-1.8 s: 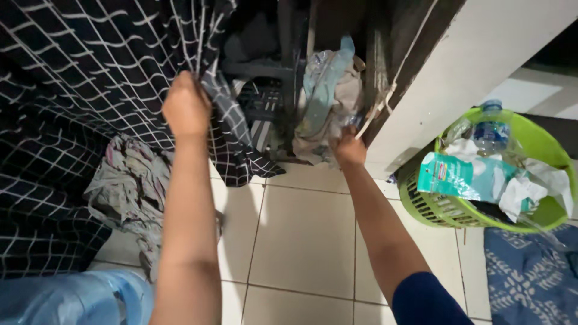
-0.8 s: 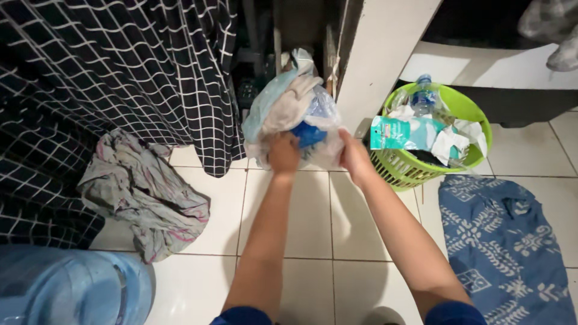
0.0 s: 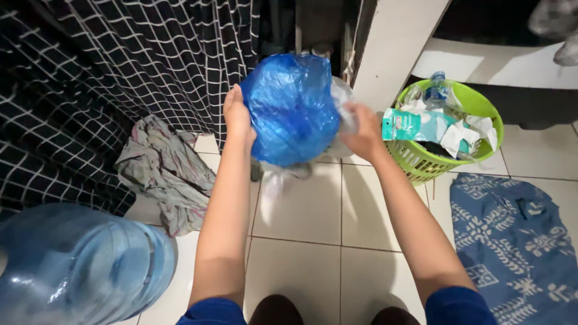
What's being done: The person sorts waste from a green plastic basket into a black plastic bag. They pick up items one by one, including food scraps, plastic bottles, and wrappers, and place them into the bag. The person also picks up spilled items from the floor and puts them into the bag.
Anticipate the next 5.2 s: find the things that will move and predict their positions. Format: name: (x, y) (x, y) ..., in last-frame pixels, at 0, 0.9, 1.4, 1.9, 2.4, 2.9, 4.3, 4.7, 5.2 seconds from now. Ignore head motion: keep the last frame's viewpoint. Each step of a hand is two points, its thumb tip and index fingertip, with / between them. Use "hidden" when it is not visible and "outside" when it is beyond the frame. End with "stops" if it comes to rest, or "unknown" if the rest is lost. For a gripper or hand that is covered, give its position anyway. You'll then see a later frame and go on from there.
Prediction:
large clear printed plastic bag: (341, 117) (330, 117) (329, 110) (330, 124) (319, 119) (324, 134) (337, 156) stops
blue plastic bag: (289, 108) (308, 199) (317, 210) (294, 231) (294, 231) (294, 231) (294, 231) (294, 231) (295, 260)
black plastic bag: hidden hidden hidden hidden (306, 127) hidden (325, 137) (280, 132) (200, 205)
left hand: (236, 86)/(246, 84) (296, 200)/(285, 193) (304, 201)/(298, 198) (286, 155)/(282, 157) (279, 141)/(274, 134) (282, 142)/(278, 137) (251, 113)/(260, 115) (181, 117)/(191, 113) (125, 210)/(123, 203)
right hand: (342, 137)/(347, 106) (314, 211)/(316, 203) (304, 148)/(314, 140) (303, 147)/(311, 149) (300, 156)/(294, 163) (302, 140)/(306, 139) (383, 96)/(381, 98) (374, 138)/(372, 132) (300, 279)/(264, 242)

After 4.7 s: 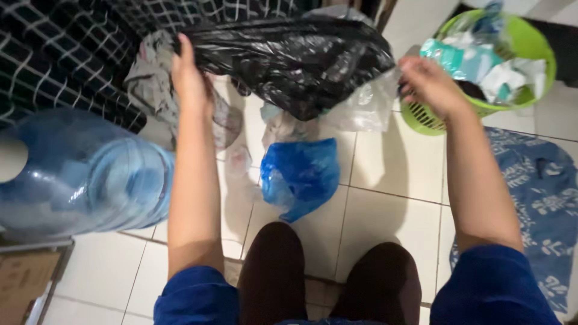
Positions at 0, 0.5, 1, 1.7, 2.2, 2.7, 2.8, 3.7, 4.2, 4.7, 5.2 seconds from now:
large clear printed plastic bag: (366, 101) (366, 101) (366, 101) (366, 101) (366, 101) (366, 101) (366, 101) (366, 101) (366, 101) (366, 101) (330, 72)
blue plastic bag: (300, 176) (300, 198) (291, 187) (261, 195) (274, 188) (291, 197) (307, 188) (408, 164) (328, 83) (323, 112) (334, 100)
black plastic bag: (294, 63) (208, 139) (210, 187) (195, 224) stops
small pinkish plastic wad: (238, 162) (238, 162) (238, 162) (238, 162) (238, 162) (215, 166) (208, 175) (237, 164) (244, 153) (250, 133) hidden
small clear plastic scrap: hidden hidden hidden hidden (247, 164) (247, 164) (247, 164) (247, 164) (247, 164) (238, 123) hidden
left hand: (182, 37)/(193, 34) (131, 139)/(128, 132) (187, 210)/(169, 205) (249, 218)/(228, 213) (236, 195)/(233, 195) (224, 175)/(216, 167) (221, 187)/(208, 173) (247, 175)/(239, 163) (254, 161)/(241, 146) (258, 139)/(247, 120) (326, 128)/(320, 106)
right hand: (400, 75)/(399, 69) (304, 215)/(272, 180) (292, 176)/(282, 163) (237, 190)/(215, 176) (255, 172)/(249, 155) (291, 179)/(287, 168) (306, 174)/(302, 163) (363, 129)/(367, 110) (347, 86)/(365, 63) (323, 118)/(324, 104) (325, 113)/(326, 107)

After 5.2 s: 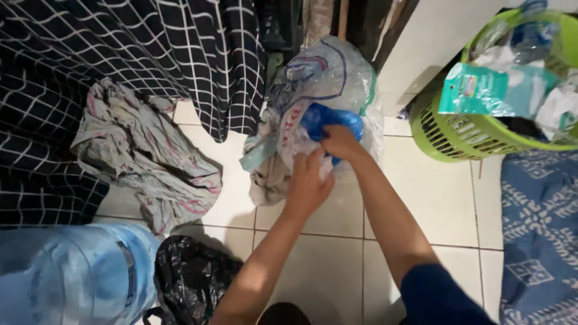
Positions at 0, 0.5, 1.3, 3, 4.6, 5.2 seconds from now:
large clear printed plastic bag: (327, 99) (327, 105) (321, 108) (339, 53) stops
beige and light blue rags: (266, 167) (266, 167) (266, 167) (311, 134) hidden hidden
blue plastic bag: (332, 125) (307, 119) (293, 129) (334, 59) hidden hidden
black plastic bag: (191, 280) (191, 280) (191, 280) (191, 280) (245, 221) (344, 181)
left hand: (328, 177)/(319, 153) (334, 131)/(331, 117) (299, 138)/(265, 122) (309, 136)/(294, 112) (227, 229)/(220, 221) (301, 136)/(288, 129)
right hand: (324, 142)/(324, 132) (376, 154)/(371, 158) (342, 130)/(351, 125) (315, 145)/(327, 115) outside outside/(390, 266)

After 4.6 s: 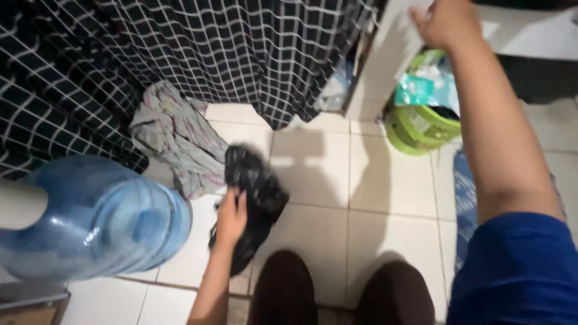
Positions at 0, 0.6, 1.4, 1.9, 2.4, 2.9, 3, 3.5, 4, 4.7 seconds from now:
black plastic bag: (253, 203) (333, 171) (378, 218) (391, 240) (378, 207) (341, 198) (336, 198) (315, 178) (305, 179) (305, 198)
green plastic basket: (423, 108) (423, 108) (423, 108) (423, 108) (423, 108) (440, 97) (442, 100) (431, 143) (410, 214) (417, 202)
teal mask wrapper: (424, 91) (424, 91) (424, 91) (424, 91) (424, 91) (424, 91) (424, 91) (424, 91) (424, 91) (376, 200)
left hand: (243, 195)/(237, 191) (300, 124)/(291, 124) (351, 184)/(351, 174) (402, 246)/(367, 187) (328, 175)/(322, 169) (310, 165)/(309, 170) (306, 164)/(306, 167) (295, 153)/(290, 135) (289, 175)/(290, 143) (299, 166)/(294, 141)
right hand: (408, 11)/outside (356, 242)/(354, 197) (387, 205)/(418, 183) (384, 208)/(378, 193) (407, 147)/(408, 131) (426, 115)/(426, 110) (426, 115)/(428, 112) (435, 181)/(429, 172) (428, 245)/(415, 237) (372, 220)/(367, 198)

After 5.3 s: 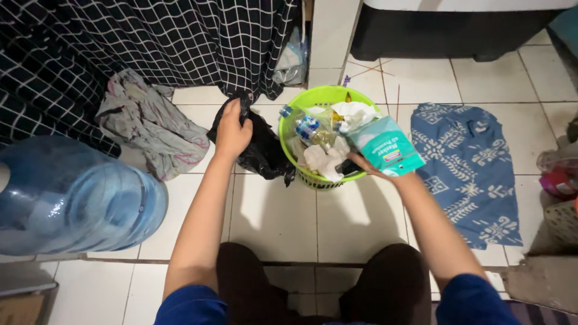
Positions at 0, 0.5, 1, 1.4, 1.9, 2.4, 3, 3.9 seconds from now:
black plastic bag: (257, 144) (255, 140) (241, 126) (243, 113) (250, 115) (268, 108) (288, 108) (328, 124)
teal mask wrapper: (387, 146) (317, 108) (325, 90) (369, 50) (414, 23) (409, 17) (316, 107) (358, 84)
clear plastic bottle with blue label: (307, 125) (305, 122) (327, 113) (358, 66) (389, 20) (387, 13) (305, 84) (354, 104)
printed white paper and tissue: (325, 158) (325, 158) (340, 150) (351, 118) (350, 86) (339, 67) (323, 150) hidden
left hand: (246, 121)/(245, 97) (242, 120)/(242, 91) (234, 99)/(236, 62) (236, 70)/(242, 29) (250, 65)/(261, 29) (287, 48)/(303, 14) (335, 47)/(360, 33) (388, 53)/(386, 48)
right hand: (348, 156)/(354, 145) (315, 146)/(323, 95) (328, 132)/(341, 93) (357, 98)/(366, 65) (381, 57)/(392, 24) (368, 45)/(427, 7) (312, 129)/(331, 82) (297, 95)/(297, 73)

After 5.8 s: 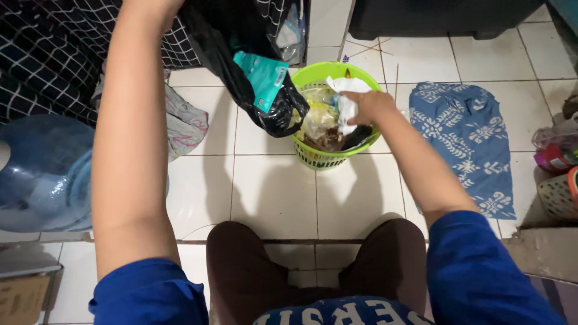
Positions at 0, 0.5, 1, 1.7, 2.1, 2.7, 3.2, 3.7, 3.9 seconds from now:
black plastic bag: hidden (220, 75) (231, 82) (255, 107) (242, 102) (215, 106) (231, 110) (243, 130) (242, 138)
teal mask wrapper: hidden (261, 82) (273, 81) hidden hidden (249, 106) (259, 113) (250, 137) (234, 147)
clear bottle with blue cap and tissue: (343, 104) (341, 61) (347, 34) (298, 82) (280, 101) (259, 103) (267, 112) (258, 123) (254, 133)
black scrap: (358, 136) (358, 136) (358, 136) (358, 136) (352, 130) (346, 123) (348, 125) stops
right hand: (349, 126)/(343, 91) (343, 63)/(351, 51) (393, 3)/(393, 4) (277, 92)/(268, 73) (267, 107)/(264, 71) (349, 128)/(349, 118) (316, 98)/(316, 88) (280, 145)/(277, 128) (278, 151)/(277, 140)

